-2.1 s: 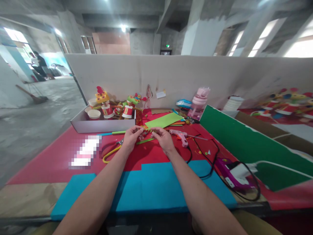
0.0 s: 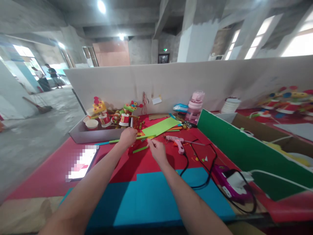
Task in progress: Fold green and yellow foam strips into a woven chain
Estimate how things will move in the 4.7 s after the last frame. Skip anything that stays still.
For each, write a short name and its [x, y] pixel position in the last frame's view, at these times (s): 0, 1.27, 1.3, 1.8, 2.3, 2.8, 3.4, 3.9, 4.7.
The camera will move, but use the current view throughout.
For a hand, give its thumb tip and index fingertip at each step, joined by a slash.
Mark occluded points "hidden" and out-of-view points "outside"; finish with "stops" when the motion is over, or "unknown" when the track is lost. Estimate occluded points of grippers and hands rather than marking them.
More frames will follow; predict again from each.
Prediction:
long green foam strip: [137, 138] [132, 126] [131, 126] [132, 138] [120, 140] stops
short green foam strip: [141, 149] [141, 149] [141, 149] [141, 149] [149, 144] [138, 130] [146, 145] [127, 131] [127, 131]
yellow foam strip: hidden [139, 139] [139, 139] hidden hidden hidden hidden [143, 137] [141, 124]
left hand: [136, 134]/[136, 136] [126, 125]/[127, 127] [126, 126]/[127, 127] [127, 136]/[128, 137] [141, 145]/[141, 148] [135, 138]/[135, 139] [148, 146]/[147, 153] [129, 137]/[132, 140] [131, 137]/[130, 138]
right hand: [148, 139]/[148, 148] [134, 156]/[137, 162] [134, 156]/[137, 162] [133, 159]/[136, 164] [131, 165]/[134, 168] [136, 154]/[138, 158] [150, 140]/[150, 145] [152, 136]/[152, 136] [151, 129]/[154, 131]

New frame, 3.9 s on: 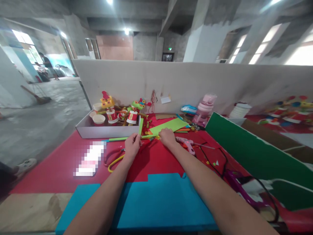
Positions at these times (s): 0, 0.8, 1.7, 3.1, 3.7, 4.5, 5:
long green foam strip: [127, 138] [127, 138] [127, 138] [153, 134] [154, 138] [149, 169] [151, 155]
short green foam strip: [140, 129] [142, 129] [132, 132] [130, 128] [128, 142] stops
yellow foam strip: [152, 136] [155, 123] [144, 138] hidden hidden [135, 136] [135, 136]
left hand: [140, 135]/[141, 138] [143, 136]/[141, 136] [141, 133]/[138, 136] [128, 135]/[130, 132] [142, 134]/[148, 136] [165, 158]/[164, 167] [157, 146]/[161, 156]
right hand: [161, 136]/[160, 136] [165, 129]/[166, 131] [151, 144]/[151, 147] [174, 130]/[175, 127] [186, 139]/[186, 130] [167, 134]/[168, 131] [154, 140]/[156, 146]

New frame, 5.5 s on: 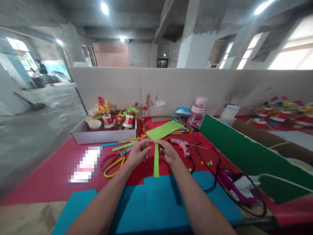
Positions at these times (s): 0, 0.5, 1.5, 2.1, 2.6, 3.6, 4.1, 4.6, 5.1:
long green foam strip: [156, 151] [155, 146] [156, 142] [156, 143] [156, 143] [147, 143] [146, 142] [146, 142] [142, 140]
left hand: [153, 148]/[154, 142] [153, 151]/[155, 152] [149, 152]/[149, 155] [150, 152]/[149, 157] [151, 152]/[149, 157] [148, 142]/[146, 140] [147, 142]/[146, 143] [147, 142]/[146, 143] [131, 134]/[130, 135]
right hand: [156, 140]/[158, 144] [152, 143]/[154, 148] [161, 137]/[158, 137] [161, 134]/[157, 136] [159, 135]/[155, 136] [148, 147]/[145, 149] [147, 145]/[146, 149] [147, 145]/[146, 150] [149, 144]/[149, 144]

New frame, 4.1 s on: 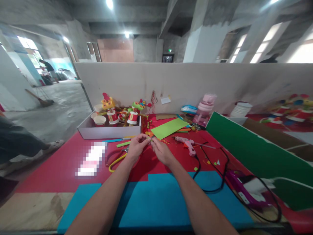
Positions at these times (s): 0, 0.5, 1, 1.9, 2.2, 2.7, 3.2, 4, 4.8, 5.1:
scissors with yellow and red handles: [117, 158] [117, 158] [117, 158] [117, 158] [117, 158] [117, 158] [117, 158] [117, 158] [128, 150] [125, 153]
long green foam strip: [150, 139] [150, 139] [146, 137] [155, 136] [157, 131] [159, 139] [162, 139] [155, 129] [155, 134] [151, 136]
left hand: [151, 139]/[150, 140] [151, 139]/[151, 140] [135, 130]/[134, 132] [145, 139]/[143, 140] [151, 141]/[149, 142] [153, 145]/[150, 147] [153, 147]/[150, 148] [146, 141]/[143, 142] [126, 153]/[126, 151] [119, 160]/[121, 151]
right hand: [151, 142]/[150, 146] [152, 142]/[151, 147] [154, 141]/[153, 141] [170, 131]/[169, 132] [152, 139]/[150, 140] [165, 132]/[161, 136] [175, 128]/[170, 130] [163, 135]/[162, 136] [155, 139]/[156, 140] [151, 144]/[152, 144]

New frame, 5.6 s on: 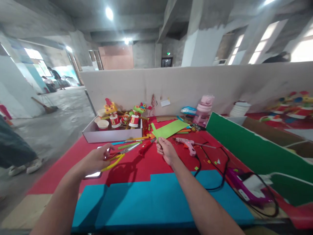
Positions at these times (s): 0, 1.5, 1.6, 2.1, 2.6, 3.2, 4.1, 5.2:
scissors with yellow and red handles: [116, 156] [137, 161] [137, 162] [137, 161] [136, 159] [116, 148] [130, 150] [129, 151]
long green foam strip: [156, 133] [154, 134] [154, 135] [154, 134] [151, 136] [161, 132] [160, 134] [163, 134]
red utility knife: [146, 147] [146, 147] [146, 147] [146, 147] [146, 147] [146, 147] [146, 147] [144, 141]
left hand: [116, 161]/[116, 152] [141, 169]/[150, 151] [141, 169]/[150, 151] [141, 169]/[150, 152] [139, 165]/[147, 151] [124, 151]/[123, 144] [125, 153]/[128, 148] [134, 143]/[136, 141]
right hand: [158, 138]/[157, 142] [158, 138]/[158, 144] [158, 137]/[157, 144] [159, 137]/[158, 144] [156, 139]/[156, 146] [162, 135]/[160, 140] [161, 137]/[160, 140] [164, 136]/[164, 140]

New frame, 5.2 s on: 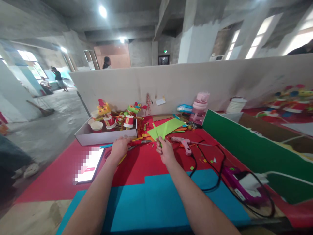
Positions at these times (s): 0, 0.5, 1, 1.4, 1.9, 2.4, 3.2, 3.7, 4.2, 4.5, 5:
long green foam strip: [157, 134] [155, 134] [155, 135] [155, 135] [161, 130] [160, 131] [154, 134] [143, 142] [147, 138] [146, 139] [150, 136]
short green foam strip: [143, 142] [143, 142] [143, 142] [143, 142] hidden hidden [123, 134] [129, 143] stops
red utility knife: [136, 142] [133, 136] [129, 140] [129, 140] [124, 143] [124, 143] hidden hidden hidden hidden hidden
left hand: [128, 145]/[131, 142] [127, 141]/[130, 137] [120, 143]/[125, 139] [121, 143]/[126, 140] [140, 145]/[144, 144] [147, 143]/[149, 143] [125, 133]/[127, 133] [122, 146]/[124, 146] [125, 146]/[126, 145] [125, 145]/[127, 145] [127, 142]/[129, 143]
right hand: [158, 136]/[158, 140] [157, 137]/[157, 141] [156, 137]/[156, 141] [156, 137]/[156, 141] [161, 135]/[161, 138] [160, 136]/[160, 139] [151, 139]/[149, 143] [146, 148]/[144, 143] [150, 144]/[148, 142] [149, 144]/[148, 142] [152, 142]/[151, 140]

